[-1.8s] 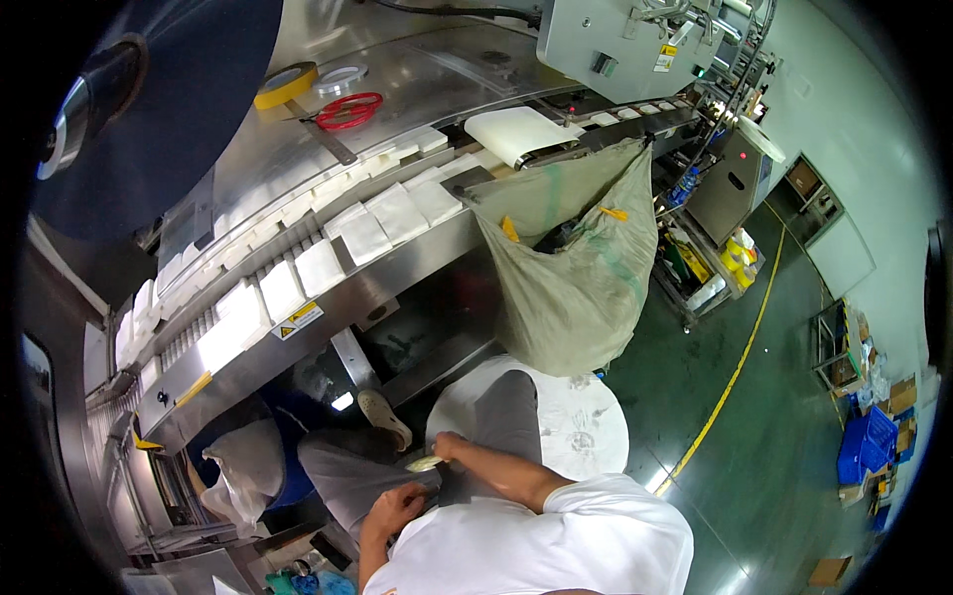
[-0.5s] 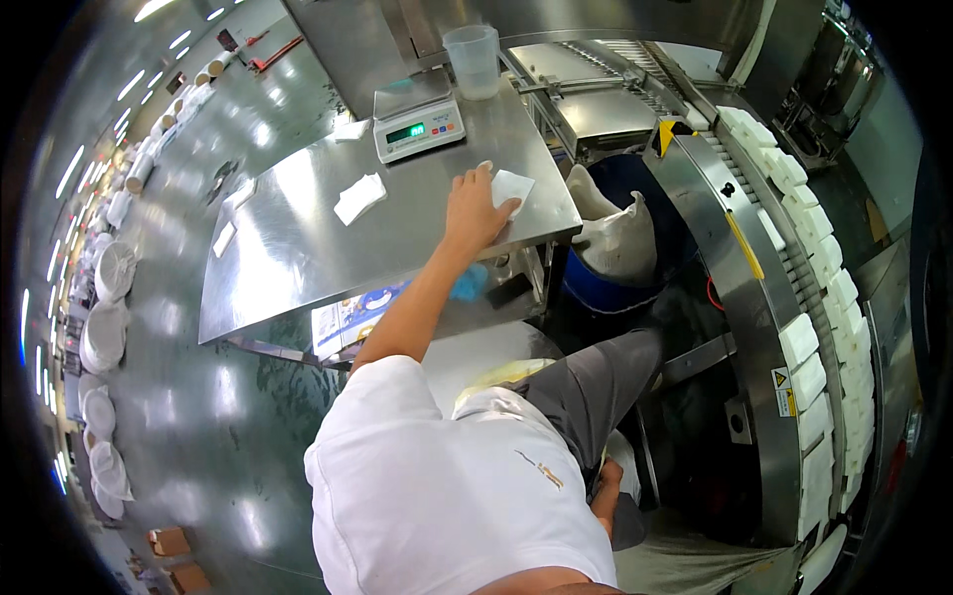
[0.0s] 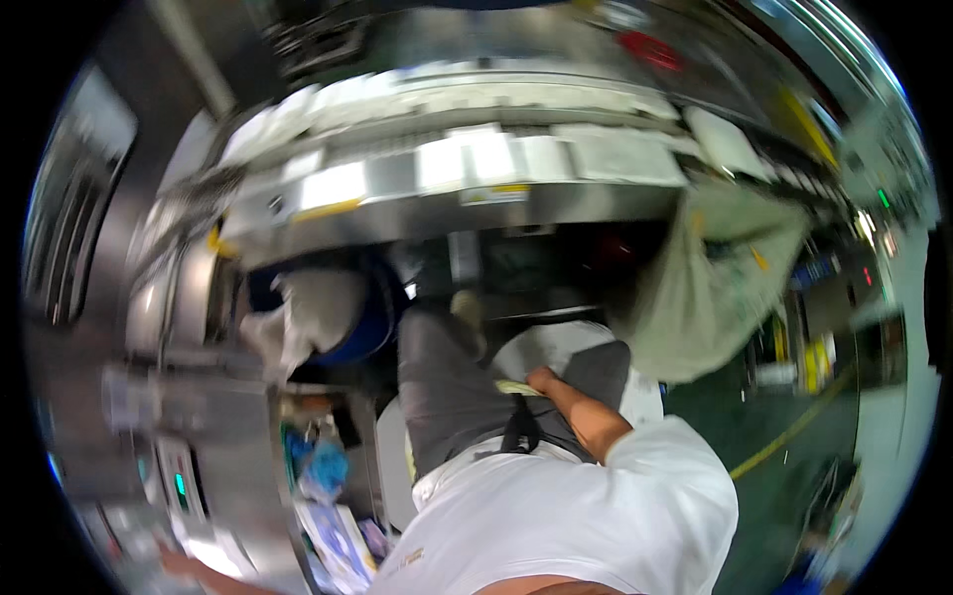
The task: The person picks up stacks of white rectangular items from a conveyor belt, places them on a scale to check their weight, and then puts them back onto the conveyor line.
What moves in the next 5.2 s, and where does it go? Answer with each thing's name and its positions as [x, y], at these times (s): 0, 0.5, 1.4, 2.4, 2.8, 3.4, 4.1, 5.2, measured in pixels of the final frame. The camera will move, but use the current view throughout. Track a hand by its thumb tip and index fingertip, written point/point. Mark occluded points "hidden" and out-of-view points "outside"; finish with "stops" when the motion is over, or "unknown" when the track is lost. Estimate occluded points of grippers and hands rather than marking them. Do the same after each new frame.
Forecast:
white folded wipe: [213, 553] [212, 561] [212, 574] hidden hidden hidden hidden hidden
left hand: [164, 537]/[160, 532] [168, 468]/[167, 468] [219, 581]/[227, 587] [174, 542]/[171, 545] [304, 395]/[294, 380] [426, 431]/[421, 423] [412, 432]/[419, 424] [402, 431]/[408, 422]
right hand: [532, 385]/[532, 385] [519, 381]/[522, 382] [542, 368]/[547, 367] [501, 375]/[510, 379] [499, 369]/[505, 376] [512, 382]/[520, 383] stops

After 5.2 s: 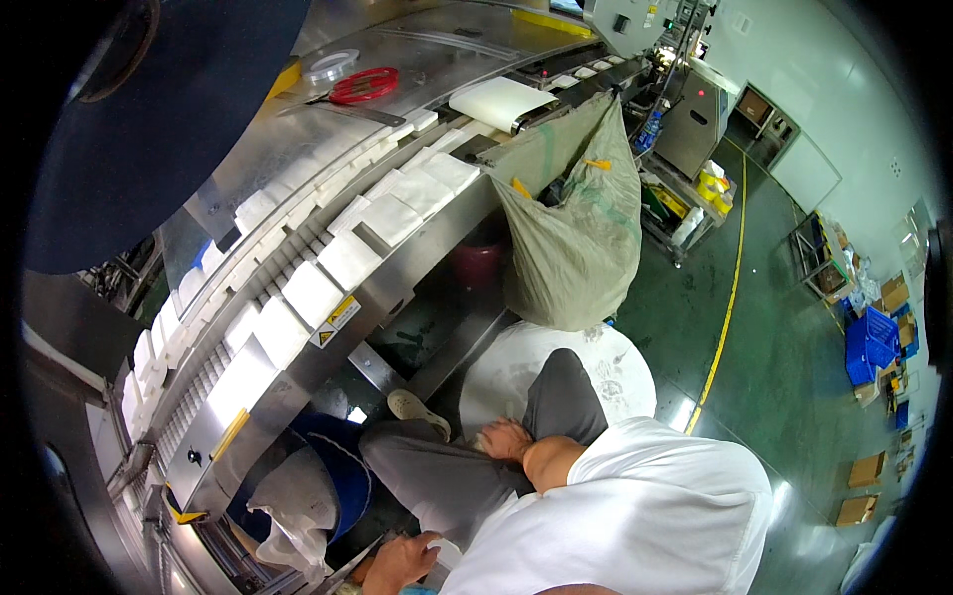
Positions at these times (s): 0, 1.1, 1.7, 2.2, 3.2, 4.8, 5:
left hand: [436, 551]/[434, 540] [451, 439]/[404, 425] [506, 398]/[458, 372] [485, 374]/[432, 362] [469, 361]/[429, 352] [451, 366]/[416, 357] [459, 368]/[423, 353]
right hand: [481, 438]/[487, 434] [497, 417]/[504, 420] [520, 400]/[526, 404] [521, 409]/[527, 413] [565, 348]/[593, 332] [559, 349]/[583, 340] [573, 358]/[595, 353]

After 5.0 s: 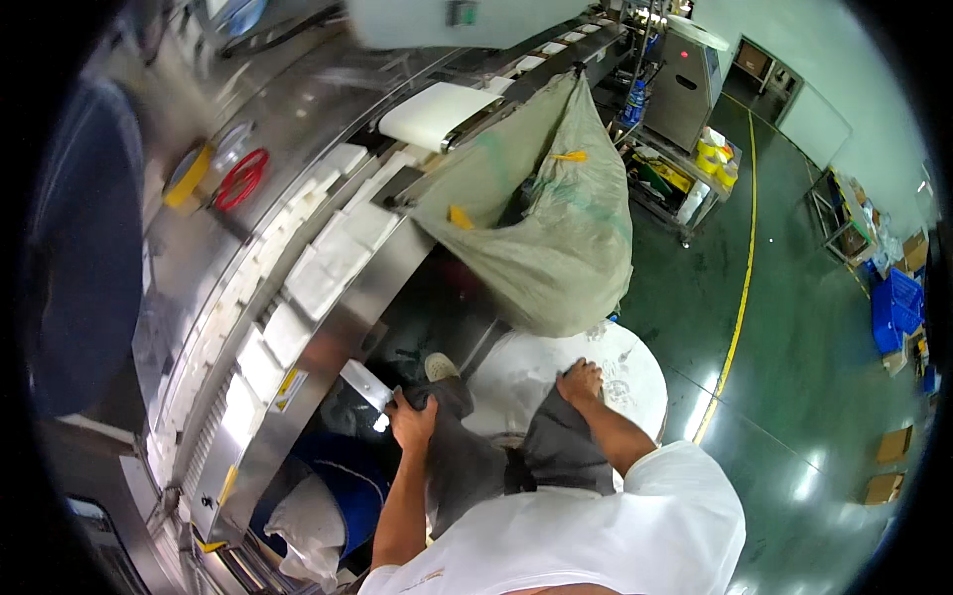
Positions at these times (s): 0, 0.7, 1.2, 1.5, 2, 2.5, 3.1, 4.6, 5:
left hand: [432, 401]/[397, 388] [551, 403]/[488, 384] [673, 374]/[624, 376] [691, 340]/[646, 354] [708, 303]/[673, 340] [723, 284]/[710, 322] [729, 288]/[717, 331] stops
right hand: [559, 374]/[583, 366] [621, 422]/[631, 413] [677, 320]/[676, 319] [686, 252]/[686, 251] [659, 190]/[655, 186] [647, 142]/[641, 138] [565, 38]/[561, 33] [523, 56]/[518, 55] [521, 55]/[515, 57]

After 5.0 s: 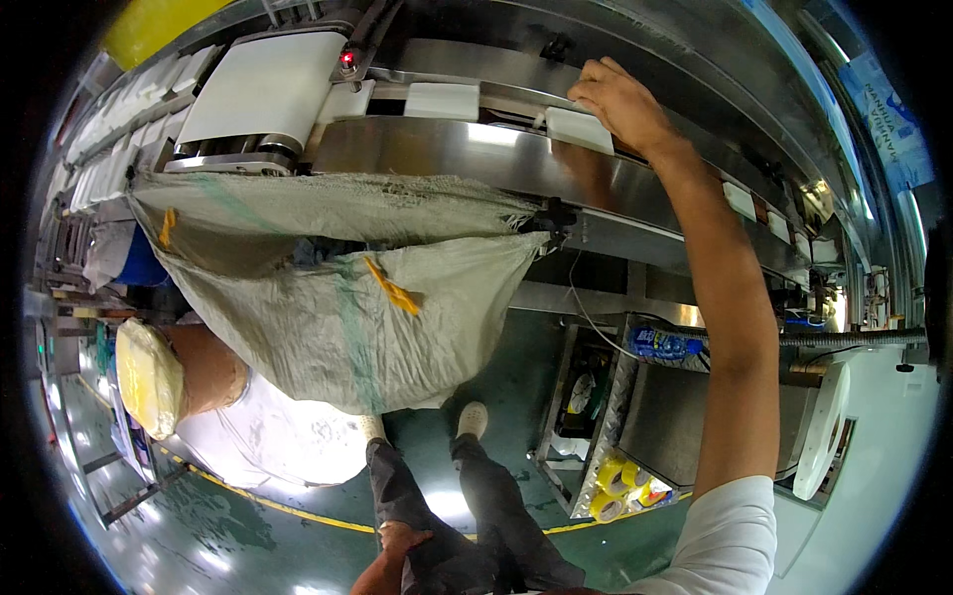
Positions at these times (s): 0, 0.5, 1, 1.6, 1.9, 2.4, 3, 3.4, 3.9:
left hand: [433, 533]/[383, 526] [434, 535]/[384, 523] [436, 530]/[385, 528] [433, 530]/[391, 525] [430, 526]/[384, 522] [392, 531]/[362, 514] outside [231, 577]/[236, 564] [179, 558]/[186, 538]
right hand: [585, 103]/[574, 95] [584, 100]/[576, 94] [576, 103]/[571, 95] [583, 95]/[578, 89] [610, 79]/[606, 73] [420, 490]/[421, 479] [318, 478]/[321, 466] [299, 455]/[307, 446] [283, 439]/[294, 434]

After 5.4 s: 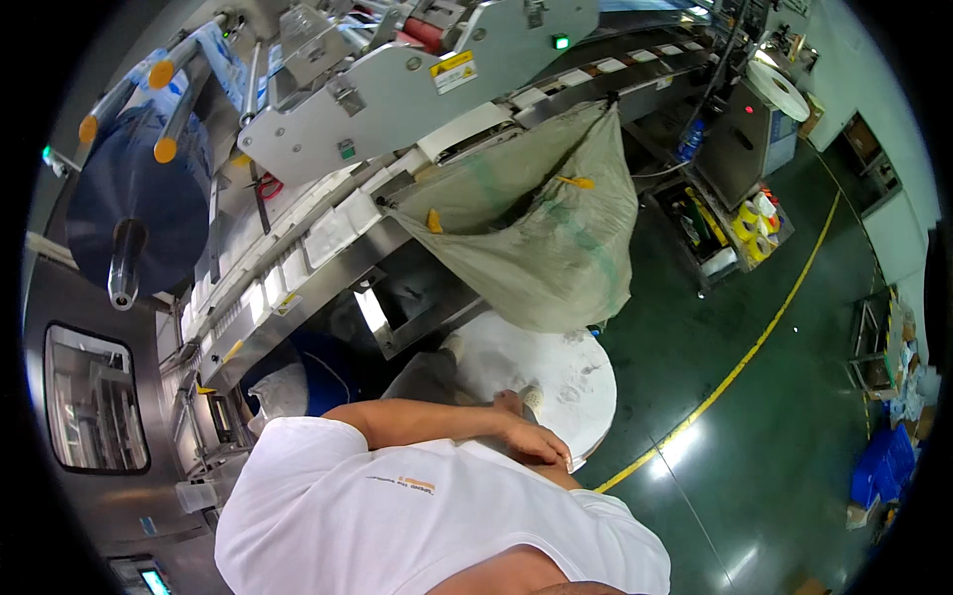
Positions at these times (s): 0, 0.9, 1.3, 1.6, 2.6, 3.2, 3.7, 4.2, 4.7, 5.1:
stack of white wipes: hidden hidden hidden [257, 300] [268, 382] stops
left hand: [556, 464]/[562, 472] [367, 422]/[375, 413] [312, 417]/[315, 408] [297, 419]/[298, 410] [262, 400]/[266, 371] [270, 390]/[265, 376] stops
right hand: [492, 405]/[498, 404] [475, 365]/[478, 365] [311, 325]/[304, 300] [280, 328]/[249, 301] [262, 380]/[271, 376] [271, 388]/[276, 374] [269, 388]/[269, 369] [269, 381]/[273, 366] stops

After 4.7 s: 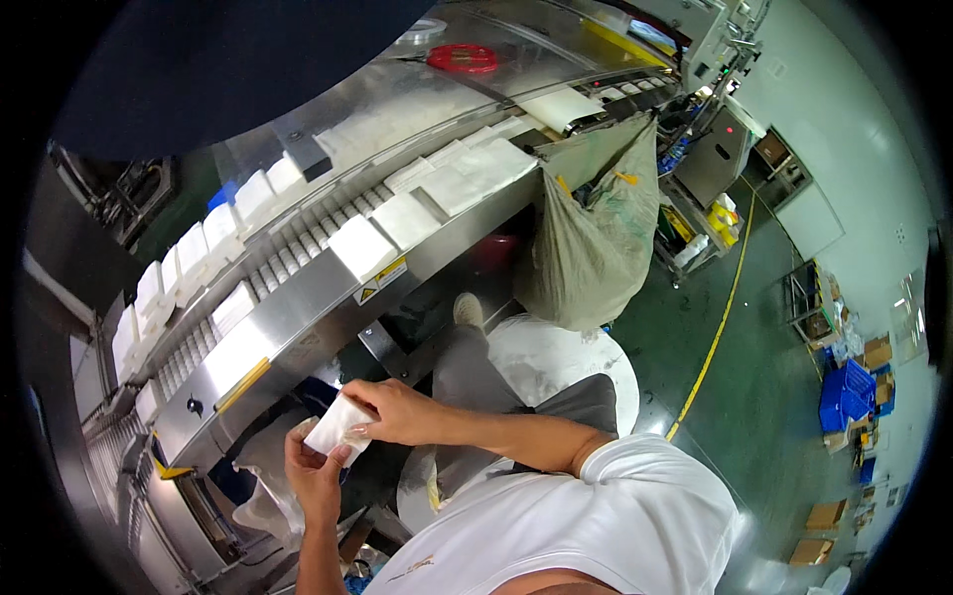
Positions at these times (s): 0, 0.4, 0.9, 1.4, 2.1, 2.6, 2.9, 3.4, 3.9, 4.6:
stack of white wipes: [341, 428] [339, 430] [332, 423] [285, 249] hidden hidden hidden hidden hidden hidden
stack of white wipes: hidden hidden hidden hidden hidden [216, 302] [247, 420] [292, 418] [301, 426] [313, 427]
stack of white wipes: hidden hidden hidden hidden hidden hidden hidden hidden [237, 309] [214, 292]
left hand: [347, 447]/[317, 424] [343, 448]/[313, 425] [331, 450]/[298, 418] [320, 444]/[300, 414] [343, 445]/[314, 416] [304, 436]/[292, 415] [246, 455]/[248, 414] [293, 436]/[273, 416] [304, 441]/[281, 417] [319, 440]/[293, 411]
right hand: [355, 434]/[346, 396] [354, 430]/[344, 402] [345, 410]/[337, 390] [296, 224]/[304, 222] [228, 310]/[252, 295] [203, 301]/[219, 290] [237, 406]/[242, 382] [259, 271]/[275, 253] [234, 293]/[259, 272] [215, 271]/[226, 272]

